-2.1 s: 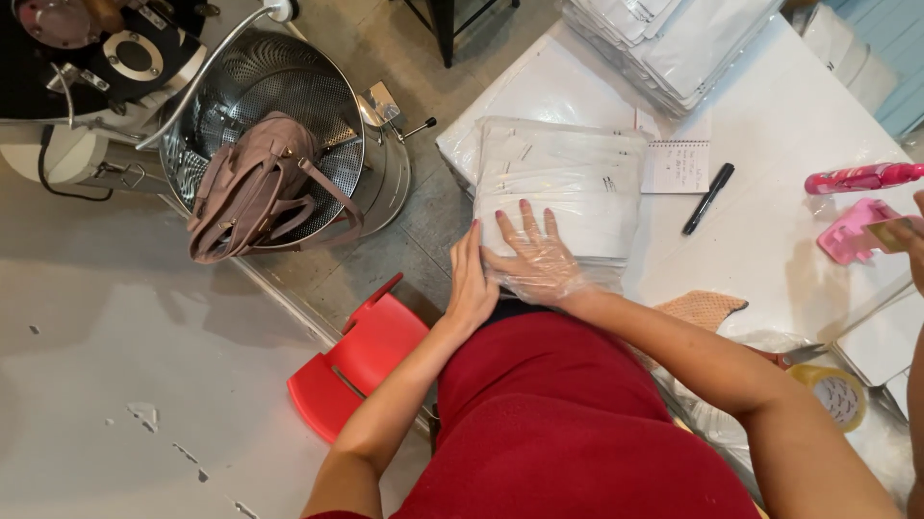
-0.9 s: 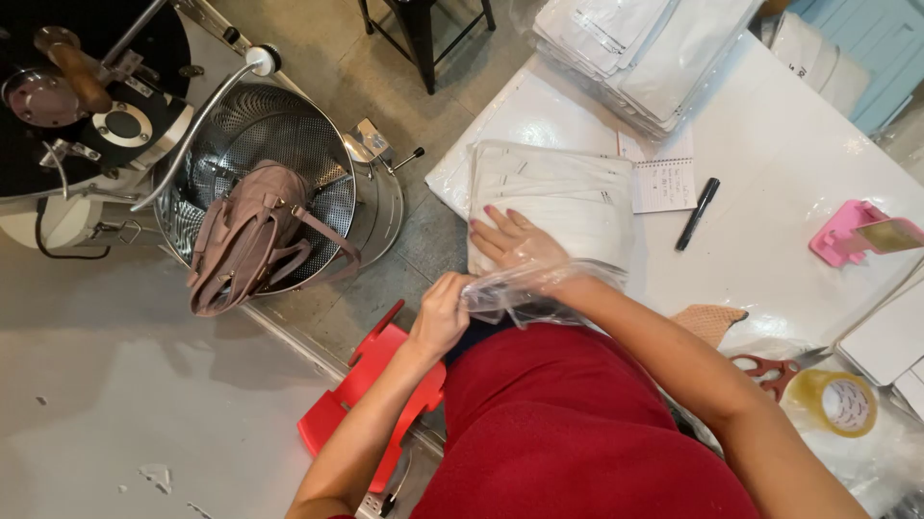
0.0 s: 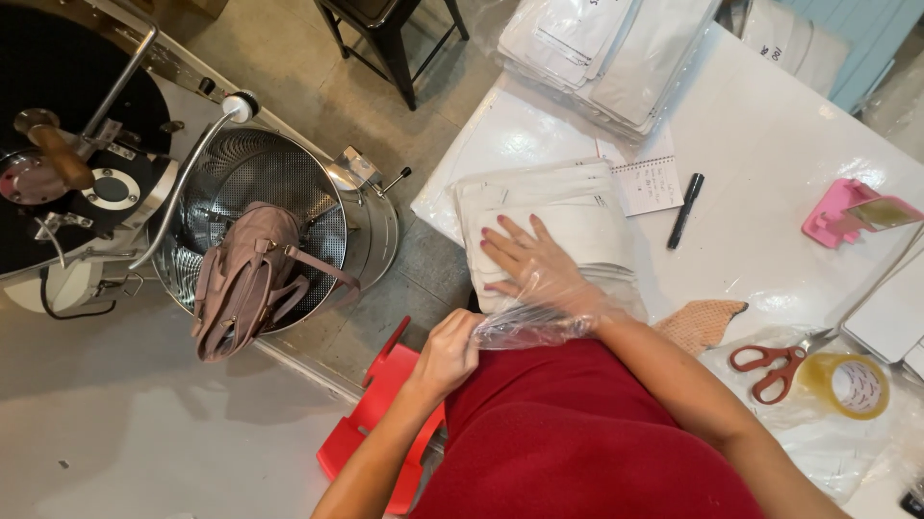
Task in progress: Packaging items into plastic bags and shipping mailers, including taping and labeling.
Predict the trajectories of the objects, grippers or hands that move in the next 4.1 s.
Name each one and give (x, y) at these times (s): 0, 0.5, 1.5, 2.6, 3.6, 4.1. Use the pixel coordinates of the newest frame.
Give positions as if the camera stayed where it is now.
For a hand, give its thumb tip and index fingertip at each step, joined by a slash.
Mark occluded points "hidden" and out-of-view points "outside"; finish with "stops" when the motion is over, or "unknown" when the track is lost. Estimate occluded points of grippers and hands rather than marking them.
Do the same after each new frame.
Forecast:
clear plastic bag of white pouches: (543, 248) (541, 247) (548, 239) (550, 238) (593, 241) (591, 254)
stack of white flat pouches: (891, 308) (891, 308) (891, 308) (891, 308) outside outside
left hand: (483, 326)/(491, 325) (600, 344)/(600, 297) (637, 352)/(647, 349) (623, 298)/(630, 301) (620, 261)/(627, 275) (621, 313)/(616, 308)
right hand: (485, 290)/(480, 245) (531, 310)/(515, 277) (527, 273)/(523, 236) (524, 258)/(520, 223) (868, 295)/outside (893, 286)/outside

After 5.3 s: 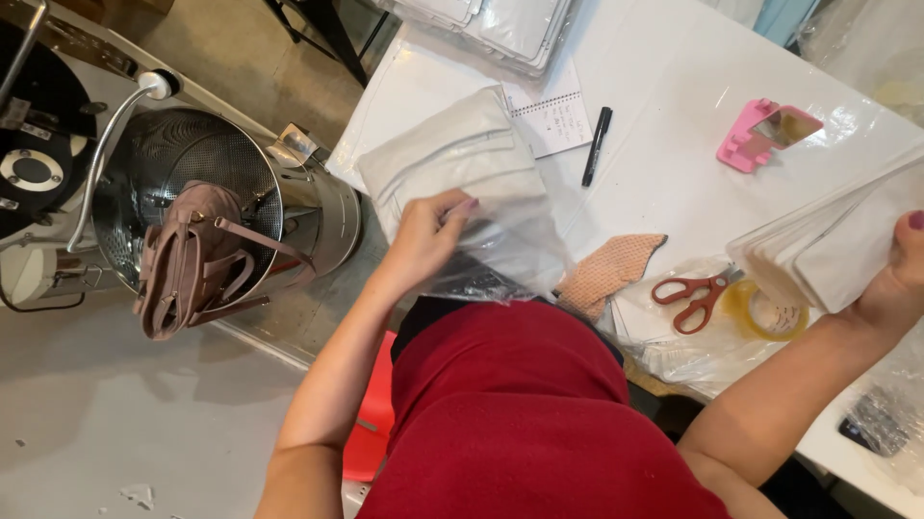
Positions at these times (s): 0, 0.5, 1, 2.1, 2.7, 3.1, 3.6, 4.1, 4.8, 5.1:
clear plastic bag of white pouches: (462, 195) (430, 162) (397, 172) (391, 154) (406, 185) (441, 196) (438, 193) (446, 184) (425, 194) (421, 193)
stack of white flat pouches: hidden (700, 99) (297, 47) (379, 50) (347, 85) (317, 134) (266, 125) (320, 195) (358, 189) (371, 197)
left hand: (469, 208)/(484, 207) (393, 70)/(400, 89) (338, 63)/(353, 73) (417, 210)/(401, 185) (414, 230)/(413, 206) (429, 242)/(414, 198) (407, 171)/(394, 167) (410, 196)/(399, 204) (380, 225)/(365, 223) (368, 234)/(357, 229)

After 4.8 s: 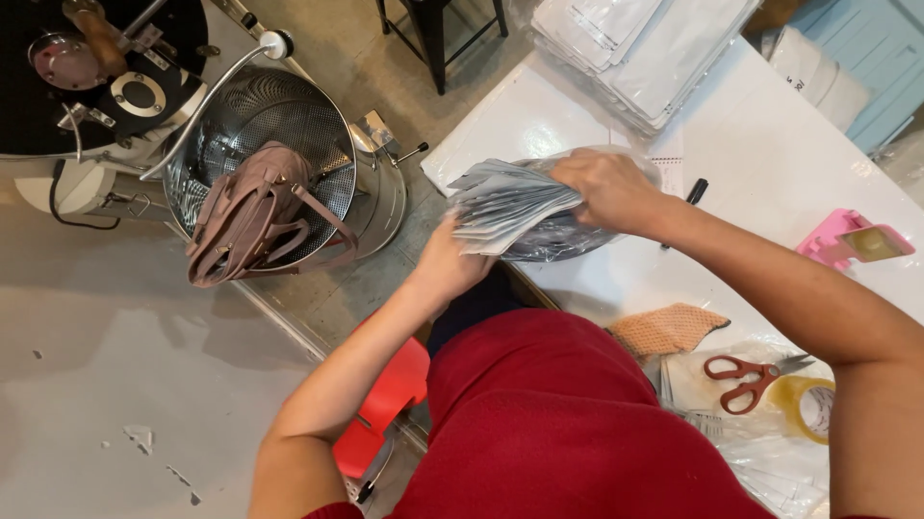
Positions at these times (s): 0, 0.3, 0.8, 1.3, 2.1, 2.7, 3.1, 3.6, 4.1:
clear plastic bag of white pouches: (563, 223) (559, 221) (556, 219) (547, 215) (550, 200) (552, 187) (563, 185) (560, 175) (553, 199)
stack of white flat pouches: (513, 205) (520, 213) (501, 208) (495, 204) (494, 194) (510, 186) hidden hidden hidden
left hand: (512, 241)/(492, 234) (496, 246)/(481, 238) (464, 240)/(462, 243) (457, 250)/(452, 253) (449, 223)/(453, 220) (440, 198)/(449, 193) (446, 200)/(449, 198) (463, 202)/(466, 200) (548, 279)/(579, 217)
right hand: (551, 201)/(555, 190) (557, 201)/(558, 192) (521, 224)/(524, 195) (521, 220)/(518, 187) (506, 204)/(513, 192) (514, 208)/(527, 199) (496, 198)/(484, 168) (474, 213)/(476, 176) (599, 252)/(604, 216)

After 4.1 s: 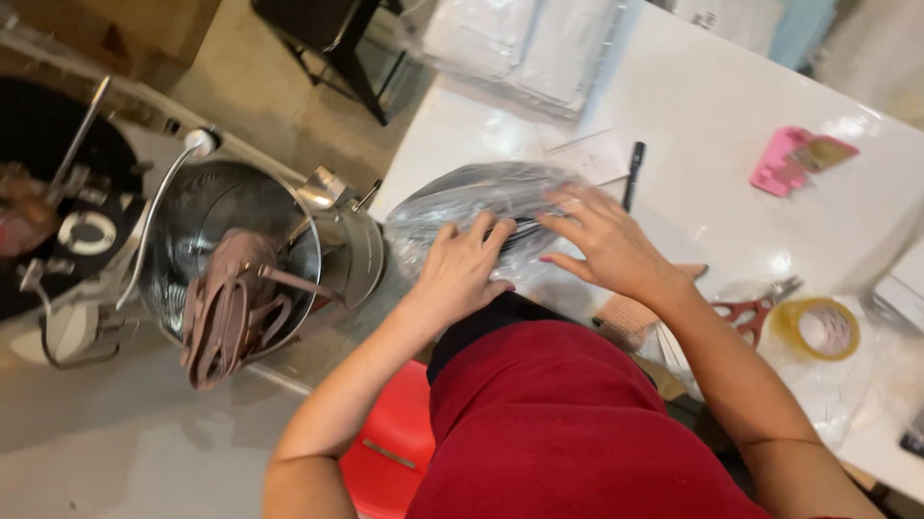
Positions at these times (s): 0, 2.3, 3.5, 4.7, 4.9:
clear plastic bag of white pouches: (484, 216) (487, 217) (461, 219) (529, 243) (516, 199)
stack of white flat pouches: (904, 285) hidden (427, 123) (415, 181) (439, 260)
left hand: (506, 290)/(513, 225) (509, 277)/(519, 263) (475, 271)/(478, 264) (515, 281)/(496, 252) (520, 276)/(494, 251)

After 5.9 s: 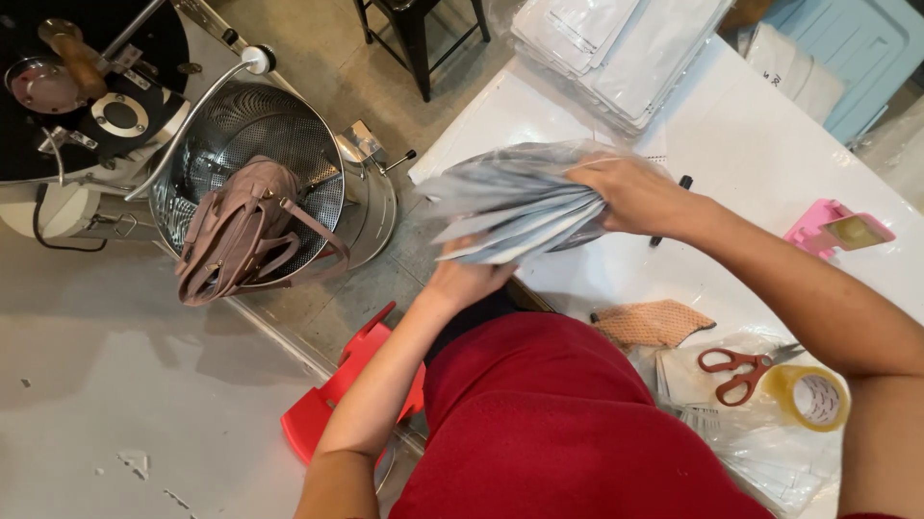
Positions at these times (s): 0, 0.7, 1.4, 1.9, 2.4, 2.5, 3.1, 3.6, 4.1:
clear plastic bag of white pouches: (556, 199) (561, 198) (538, 205) (543, 199) (554, 184) (554, 184) (555, 189) stops
stack of white flat pouches: (517, 202) (491, 198) (493, 188) (510, 202) (491, 198) hidden hidden hidden hidden
left hand: (537, 257)/(522, 242) (505, 239)/(487, 251) (502, 216)/(482, 209) (489, 233)/(460, 181) (480, 219)/(466, 193) (483, 219)/(467, 191) (477, 235)/(461, 211) (497, 260)/(495, 226) (503, 261)/(503, 223)
right hand: (587, 218)/(559, 187) (480, 211)/(443, 215) (536, 209)/(491, 167) (573, 210)/(565, 204) (483, 215)/(457, 192) (490, 210)/(458, 191) (507, 209)/(463, 186) (511, 205)/(479, 183) (512, 206)/(484, 192)

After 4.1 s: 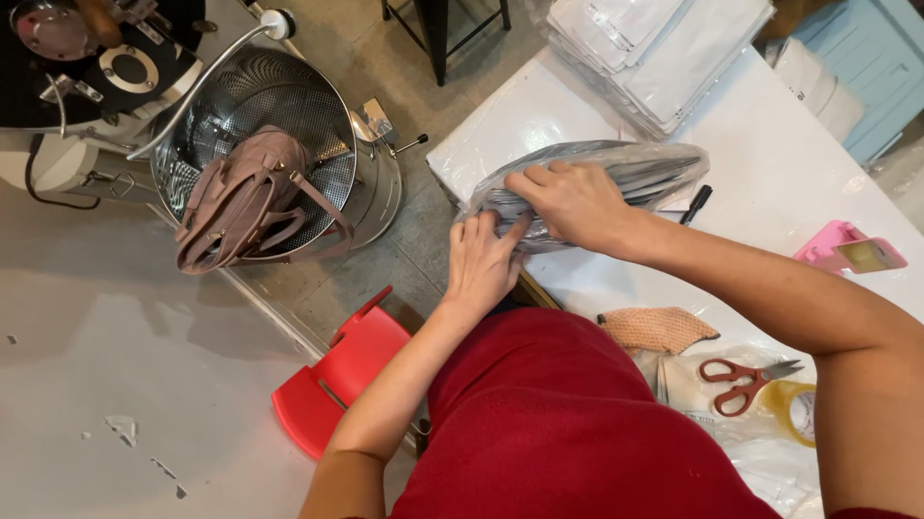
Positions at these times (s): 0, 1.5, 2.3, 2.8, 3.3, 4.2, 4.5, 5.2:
clear plastic bag of white pouches: (585, 190) (579, 198) (580, 198) (585, 197) (600, 209) (594, 195) (594, 203) (577, 201)
left hand: (522, 256)/(527, 218) (487, 243)/(497, 239) (537, 235)/(530, 231) (538, 243)/(508, 241) (530, 256)/(494, 248) (502, 188)/(498, 188) (512, 238)/(508, 241) (486, 171)/(474, 177)
right hand: (539, 200)/(513, 184) (559, 231)/(544, 193) (589, 234)/(589, 185) (557, 247)/(537, 191) (564, 258)/(527, 199) (708, 162)/(686, 164) (689, 226)/(678, 207) (676, 145)/(692, 146)

